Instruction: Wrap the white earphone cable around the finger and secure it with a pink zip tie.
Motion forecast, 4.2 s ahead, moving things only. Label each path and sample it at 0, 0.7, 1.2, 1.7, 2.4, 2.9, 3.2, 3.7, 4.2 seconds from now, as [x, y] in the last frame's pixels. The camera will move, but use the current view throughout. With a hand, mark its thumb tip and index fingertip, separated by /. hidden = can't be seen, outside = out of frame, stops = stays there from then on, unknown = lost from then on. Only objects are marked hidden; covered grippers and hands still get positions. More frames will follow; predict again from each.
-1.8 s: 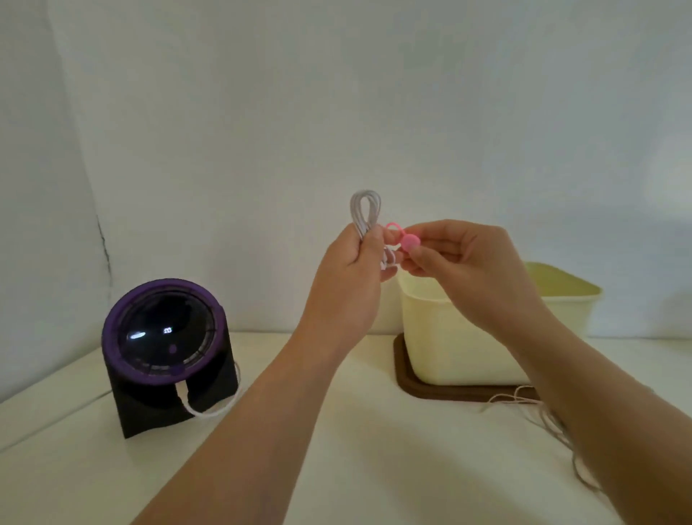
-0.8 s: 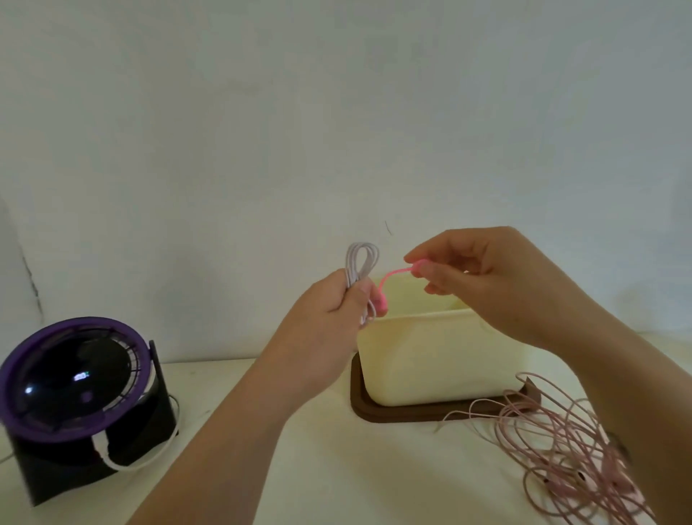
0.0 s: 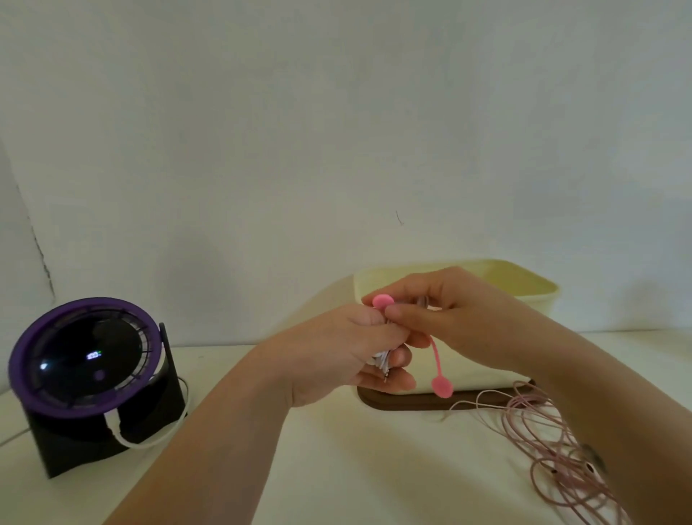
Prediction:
white earphone cable: [391, 341] [402, 308] [402, 306] [404, 303] [401, 304] [409, 274] [405, 274] [443, 327] [419, 323]
pink zip tie: [430, 340] [422, 321] [405, 314] [391, 314] [402, 322] [401, 296] [399, 294] [430, 313] [414, 307]
left hand: [412, 328]/[428, 348] [404, 278]/[428, 306] [395, 271]/[408, 303] [395, 264]/[394, 298] [398, 282]/[406, 302] [393, 261]/[407, 268] [396, 257]/[401, 269] [428, 290]/[442, 320] [409, 294]/[410, 314]
right hand: [379, 310]/[359, 315] [389, 298]/[403, 292] [400, 309]/[403, 303] [391, 311]/[398, 302] [395, 307]/[400, 301] [389, 286]/[389, 267] [390, 298]/[370, 306] [420, 343]/[416, 338] [407, 290]/[404, 294]

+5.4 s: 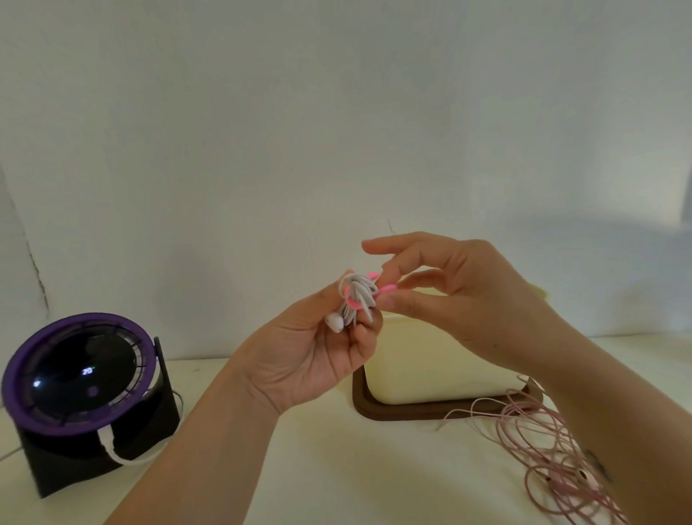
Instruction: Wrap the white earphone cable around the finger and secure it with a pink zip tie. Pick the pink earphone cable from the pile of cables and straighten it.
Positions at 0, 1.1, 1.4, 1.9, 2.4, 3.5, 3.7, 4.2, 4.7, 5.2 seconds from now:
white earphone cable: [356, 297] [380, 286] [374, 286] [376, 294] [378, 307] [394, 325] [401, 328] [432, 272] hidden hidden
pink zip tie: [370, 290] [379, 278] [383, 278] [385, 290] [392, 299] [409, 336] [411, 334] [433, 277] hidden hidden
tangled dark pink cables: [557, 465] [557, 465] [557, 465] [557, 465] [557, 465] [557, 465] [557, 465] [557, 465] [557, 465] outside
left hand: [362, 294]/[379, 285] [390, 281]/[401, 273] [378, 274]/[394, 262] [380, 281]/[397, 282] [380, 289]/[397, 294] [410, 309]/[422, 328] [411, 317]/[422, 331] [368, 283]/[387, 286] [399, 338]/[402, 297] [545, 428]/[558, 408]
right hand: [371, 300]/[372, 294] [392, 286]/[390, 286] [393, 284]/[391, 283] [392, 297]/[376, 289] [385, 303]/[385, 296] [405, 307]/[391, 284] [415, 308]/[401, 296] [451, 263]/[453, 249] [438, 289]/[423, 277] [532, 384]/[526, 387]

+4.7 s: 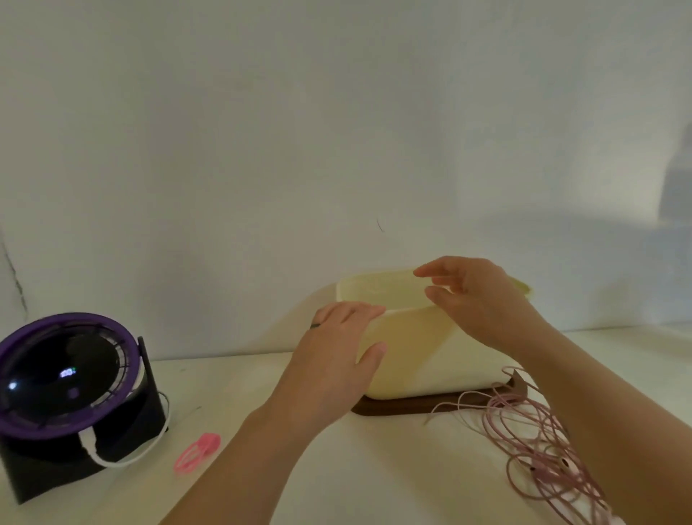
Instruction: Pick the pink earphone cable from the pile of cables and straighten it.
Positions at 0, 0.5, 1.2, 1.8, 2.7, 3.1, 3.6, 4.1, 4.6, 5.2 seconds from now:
light pink earphone cable: [504, 418] [504, 418] outside [509, 487] [518, 467] [447, 351] [466, 354] [465, 367] [547, 405] [480, 375]
tangled dark pink cables: [544, 455] [652, 523] [604, 511] [437, 478] outside [431, 503] [440, 507] [458, 518] outside [432, 522]
left hand: [386, 332]/[390, 292] [528, 417]/[540, 397] [518, 451]/[535, 453] [290, 392]/[299, 388] [450, 361]/[483, 382] [309, 219]/[350, 213] [361, 173]/[408, 144] [341, 300]/[360, 307] [502, 320]/[507, 286] [410, 283]/[430, 300]
right hand: [425, 283]/[410, 272] [515, 374]/[510, 378] [605, 488]/[558, 442] [565, 325]/[543, 326] [551, 287]/[536, 270] [573, 379]/[565, 388] [436, 383]/[414, 391] [527, 241]/[478, 309] [490, 229]/[451, 295] [532, 238]/[520, 259]

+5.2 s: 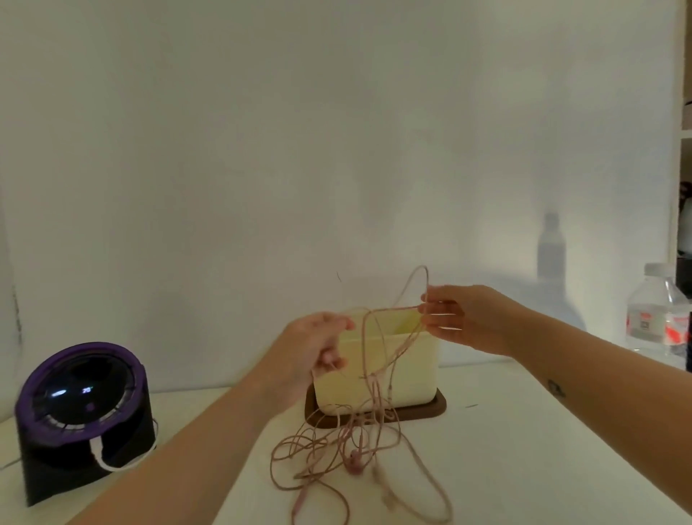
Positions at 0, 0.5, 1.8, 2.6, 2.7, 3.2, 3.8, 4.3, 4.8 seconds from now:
light pink earphone cable: [381, 368] [339, 340] [356, 278] [365, 340] [365, 356] [400, 341] [402, 356] [387, 359] [390, 360]
tangled dark pink cables: [351, 455] [331, 460] [340, 461] [397, 450] [394, 446] [419, 350] [428, 414] [426, 420] [426, 407]
left hand: [346, 317]/[358, 327] [282, 281]/[298, 274] [249, 269]/[273, 285] [254, 296]/[262, 318] [269, 302]/[280, 328] [308, 297]/[323, 324] [295, 315]/[312, 328] [294, 309]/[312, 321] [287, 297]/[308, 316]
right hand: [422, 291]/[418, 304] [458, 358]/[458, 366] [454, 282]/[446, 287] [442, 323]/[467, 339] [428, 296]/[434, 310] [406, 214]/[427, 225] [423, 283]/[432, 287] [419, 256]/[432, 262] [408, 255]/[421, 268]

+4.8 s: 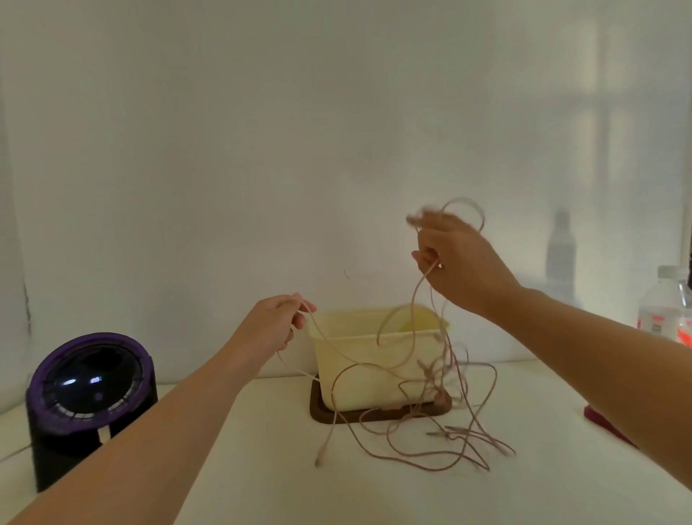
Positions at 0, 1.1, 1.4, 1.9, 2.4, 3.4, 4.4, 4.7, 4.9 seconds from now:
light pink earphone cable: [398, 357] [388, 317] [399, 327] [385, 330] [373, 335] [266, 349] outside [295, 520] [284, 478]
tangled dark pink cables: [435, 406] [444, 448] [411, 453] [386, 471] [386, 471] [386, 471] [384, 490] [402, 488] [426, 468]
left hand: [295, 293]/[315, 311] [399, 341]/[409, 362] [362, 267]/[386, 278] [342, 254]/[366, 262] [323, 280]/[337, 301] [201, 306]/[206, 306] [286, 464]/[273, 434] [275, 490]/[273, 491] [271, 419]/[272, 431]
right hand: [418, 252]/[431, 265] [377, 219]/[414, 227] [380, 276]/[405, 291] [373, 314]/[376, 340] [363, 302]/[368, 336] [305, 347]/[264, 335] [308, 520]/[310, 501] [357, 492]/[357, 490] [398, 445]/[399, 450]

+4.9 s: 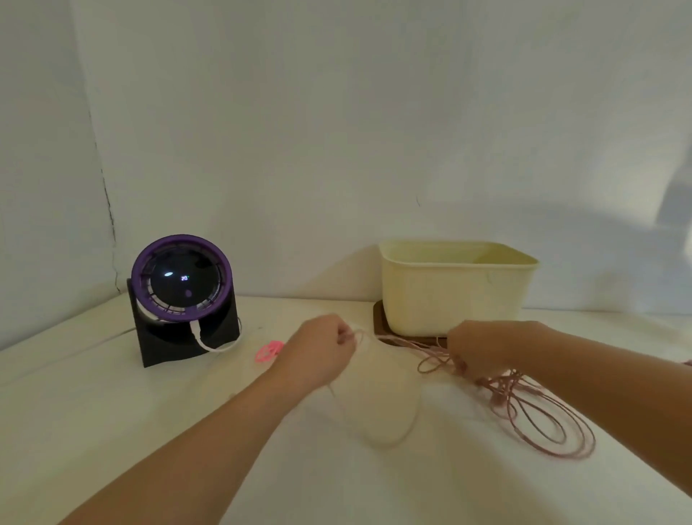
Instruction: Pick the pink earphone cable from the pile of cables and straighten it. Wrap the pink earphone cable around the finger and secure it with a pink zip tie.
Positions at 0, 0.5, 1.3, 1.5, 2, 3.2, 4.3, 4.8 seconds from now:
light pink earphone cable: [362, 384] [285, 297] [335, 328] [335, 303] [345, 226] [338, 216] [401, 217] [395, 204]
tangled dark pink cables: [514, 395] [514, 392] [467, 364] stops
left hand: [350, 331]/[350, 343] [294, 239]/[299, 248] [318, 265]/[347, 263] [311, 245]/[329, 245] [217, 195]/[227, 205] [269, 180]/[286, 195] [340, 117]/[360, 125] [391, 177]/[407, 185]
right hand: [474, 372]/[476, 376] [473, 344]/[481, 361] [327, 279]/[314, 248] [326, 239]/[324, 253] [373, 251]/[378, 262] [360, 226]/[359, 229] [426, 242]/[419, 246] [396, 183]/[370, 168]

